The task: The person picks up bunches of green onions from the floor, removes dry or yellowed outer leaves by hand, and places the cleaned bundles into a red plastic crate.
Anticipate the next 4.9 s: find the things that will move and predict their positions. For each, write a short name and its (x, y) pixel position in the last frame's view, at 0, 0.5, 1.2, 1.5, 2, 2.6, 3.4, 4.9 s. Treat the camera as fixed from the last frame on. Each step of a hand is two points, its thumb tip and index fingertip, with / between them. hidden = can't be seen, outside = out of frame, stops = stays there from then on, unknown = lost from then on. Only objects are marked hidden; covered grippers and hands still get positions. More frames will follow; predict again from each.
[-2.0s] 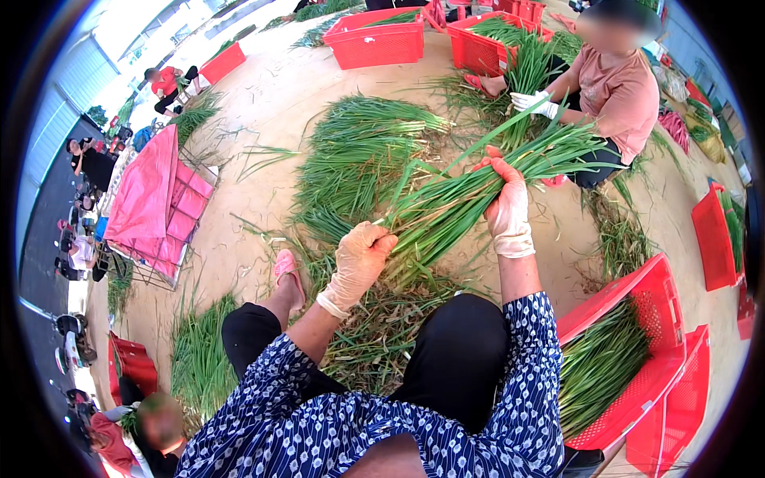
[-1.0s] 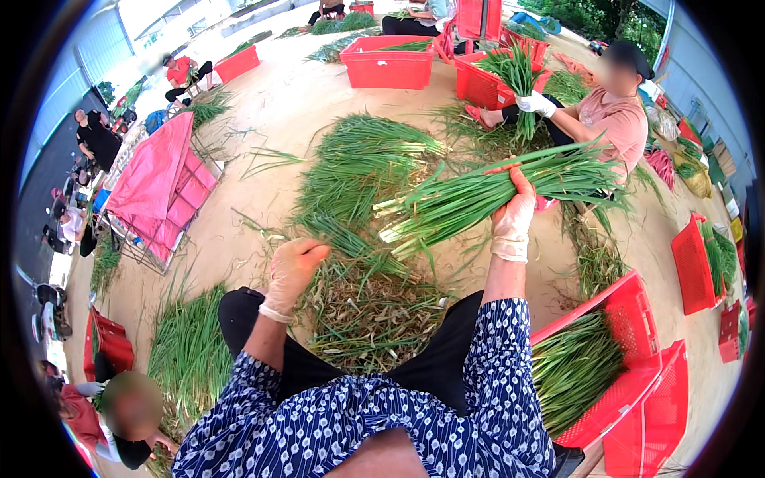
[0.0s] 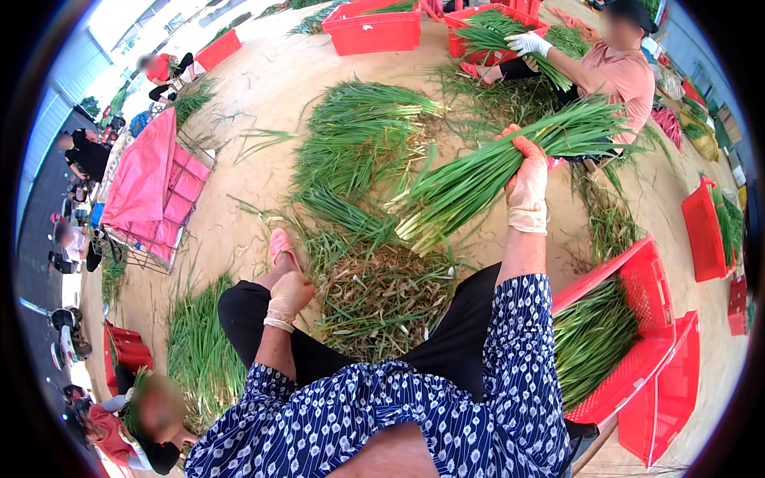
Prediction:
bunch of green onions: (496, 165) (466, 173) (453, 177) (480, 161) (456, 162) (464, 168) (456, 184) (465, 183)
left hand: (314, 289)/(310, 285) (372, 226)/(368, 221) (357, 235)/(356, 233) (306, 270)/(307, 264) (373, 226)/(376, 235) (359, 234)/(358, 231) (365, 249)/(368, 239) (400, 240)/(400, 218)
right hand: (513, 137)/(510, 127) (482, 138)/(478, 130) (475, 137)/(471, 131) (503, 131)/(502, 126) (454, 140)/(452, 132) (486, 133)/(482, 124) (479, 133)/(473, 128) (491, 132)/(484, 129)

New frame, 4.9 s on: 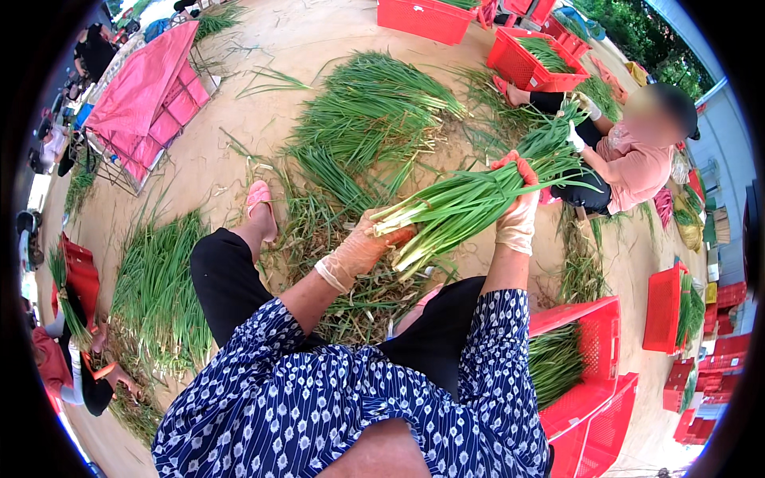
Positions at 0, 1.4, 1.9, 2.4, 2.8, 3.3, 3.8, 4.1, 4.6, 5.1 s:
bunch of green onions: (484, 197) (489, 188) (494, 186) (479, 185) (479, 185) (498, 181) (491, 168) (497, 179) (492, 174) (485, 177)
left hand: (406, 231)/(412, 209) (386, 218)/(392, 212) (267, 196)/(276, 198) (374, 208)/(371, 191) (373, 194)/(376, 194) (288, 217)/(290, 209) (411, 200)/(409, 208) (396, 215)/(403, 219) (286, 211)/(293, 223) (396, 218)/(400, 234)
right hand: (521, 160)/(515, 154) (517, 159)/(517, 152) (530, 165)/(529, 160) (505, 155)/(503, 151) (502, 157)/(503, 153) (531, 164)/(532, 161) (486, 152)/(495, 148) (506, 153)/(508, 150) (528, 163)/(529, 160) (517, 157)/(517, 153)

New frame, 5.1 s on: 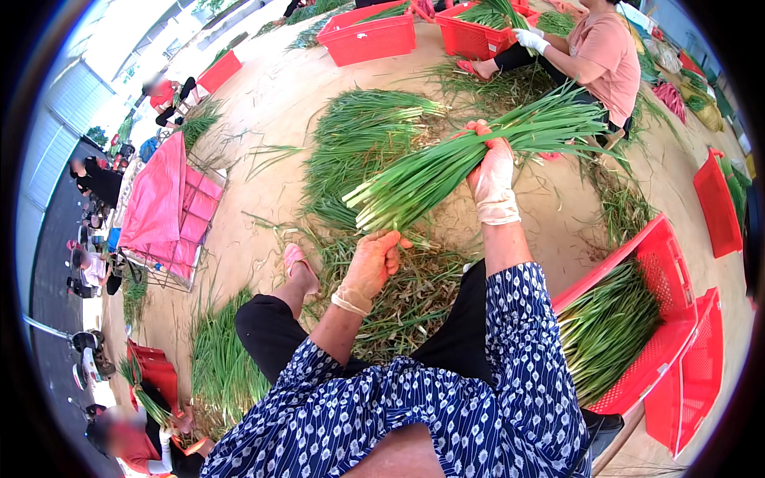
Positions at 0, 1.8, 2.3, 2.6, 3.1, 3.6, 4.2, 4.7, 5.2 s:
bunch of green onions: (460, 158) (440, 172) (489, 155) (476, 152) (456, 160) (458, 162) (456, 155) (456, 164) (462, 172)
left hand: (393, 232)/(405, 245) (372, 222)/(384, 201) (344, 282)/(348, 287) (370, 267)/(368, 238) (403, 216)/(405, 218) (393, 217)/(397, 230) (433, 346)/(435, 347) (370, 230)/(370, 241) (368, 267)/(369, 257)
right hand: (479, 124)/(479, 120) (477, 124)/(467, 122) (530, 129)/(525, 127) (515, 126)/(509, 120) (479, 125)/(477, 122) (477, 127)/(475, 122) (459, 130)/(458, 124) (460, 134)/(451, 125) (473, 131)/(467, 126)

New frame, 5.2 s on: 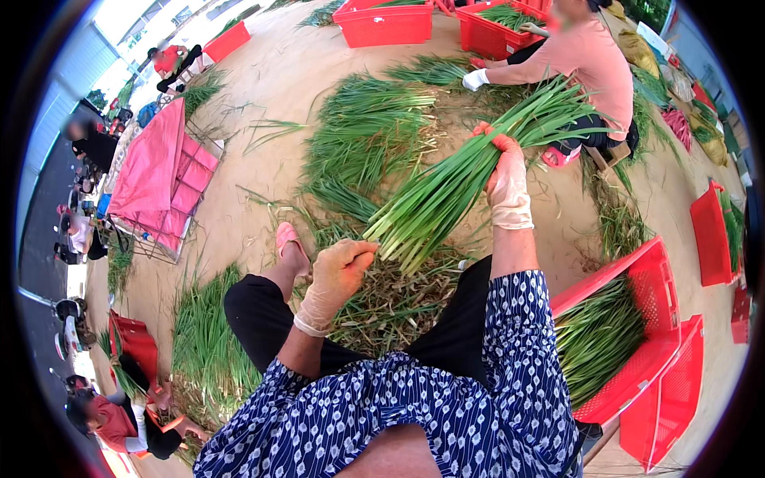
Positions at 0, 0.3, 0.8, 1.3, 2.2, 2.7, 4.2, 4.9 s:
bunch of green onions: (472, 170) (462, 173) (467, 178) (457, 173) (479, 158) (467, 166) (439, 166) (343, 228)
left hand: (369, 255)/(370, 245) (391, 232)/(390, 225) (373, 246)/(373, 248) (390, 234)/(395, 233) (345, 283)/(342, 277) (397, 230)/(395, 227) (417, 256)/(380, 195) (345, 223)/(353, 214)
right hand: (489, 131)/(483, 124) (485, 129)/(478, 125) (495, 134)/(490, 130) (473, 132)/(466, 127) (495, 129)/(494, 121) (482, 131)/(477, 125) (417, 159)/(423, 153) (426, 234)/(435, 203)

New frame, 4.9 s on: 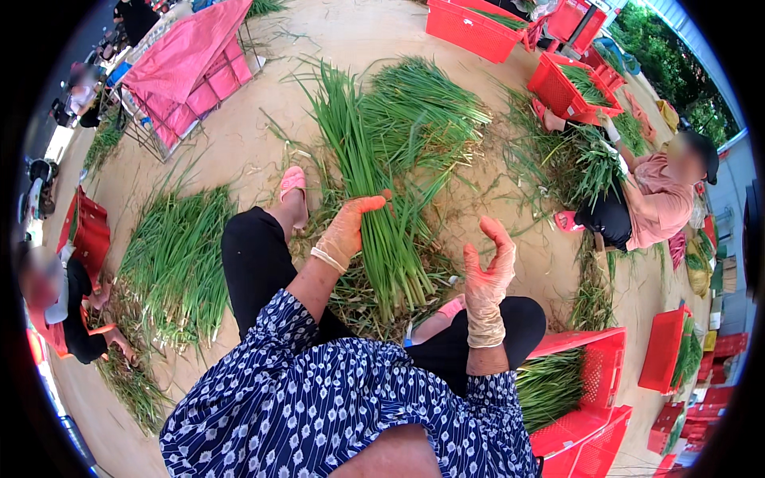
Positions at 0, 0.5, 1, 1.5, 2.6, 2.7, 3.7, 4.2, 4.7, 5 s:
bunch of green onions: (373, 203) (393, 200) (401, 200) (425, 207) (447, 206) (446, 205) (400, 188) (356, 151) (321, 246) (303, 261)
yellowed onion leaf: hidden hidden hidden (395, 174) (372, 181) (371, 182) hidden hidden hidden hidden
left hand: (378, 200)/(387, 194) (395, 211)/(402, 211) (305, 122)/(320, 126) (383, 179)/(376, 180) (373, 177)/(379, 177) (371, 176)/(377, 175) (400, 217)/(405, 201) (340, 178)/(345, 157) (151, 247)/(153, 233) (213, 257)/(214, 250)
right hand: (459, 247)/(481, 224) (384, 294)/(388, 269) (415, 288)/(408, 256) (429, 268)/(407, 240) (434, 245)/(417, 216) (434, 244)/(418, 215) (392, 276)/(391, 246) (395, 278)/(398, 251) (426, 290)/(415, 261) (418, 297)/(408, 268)

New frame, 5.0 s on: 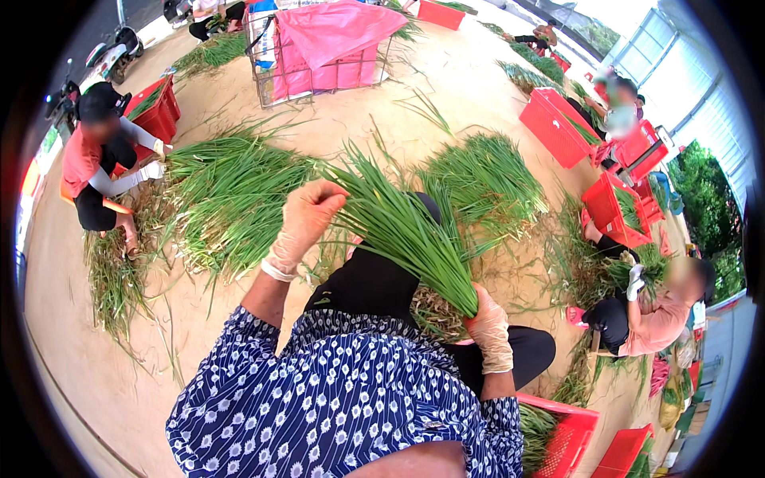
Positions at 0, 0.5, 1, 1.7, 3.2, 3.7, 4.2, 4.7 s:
bunch of green onions: (406, 239) (415, 237) (431, 222) (427, 236) (431, 243) (431, 238) (439, 228) (442, 229)
left hand: (338, 196)/(342, 191) (392, 215)/(386, 219) (300, 180)/(290, 147) (439, 282)/(452, 266) (419, 207)/(418, 218) (417, 211)/(417, 217) (408, 211)/(414, 213) (408, 207)/(415, 208)
right hand: (468, 310)/(471, 284) (466, 310)/(469, 282) (471, 302)/(480, 272) (431, 333)/(441, 287) (437, 336)/(425, 307) (433, 333)/(429, 309) (431, 325)/(434, 302) (435, 321)/(436, 302)

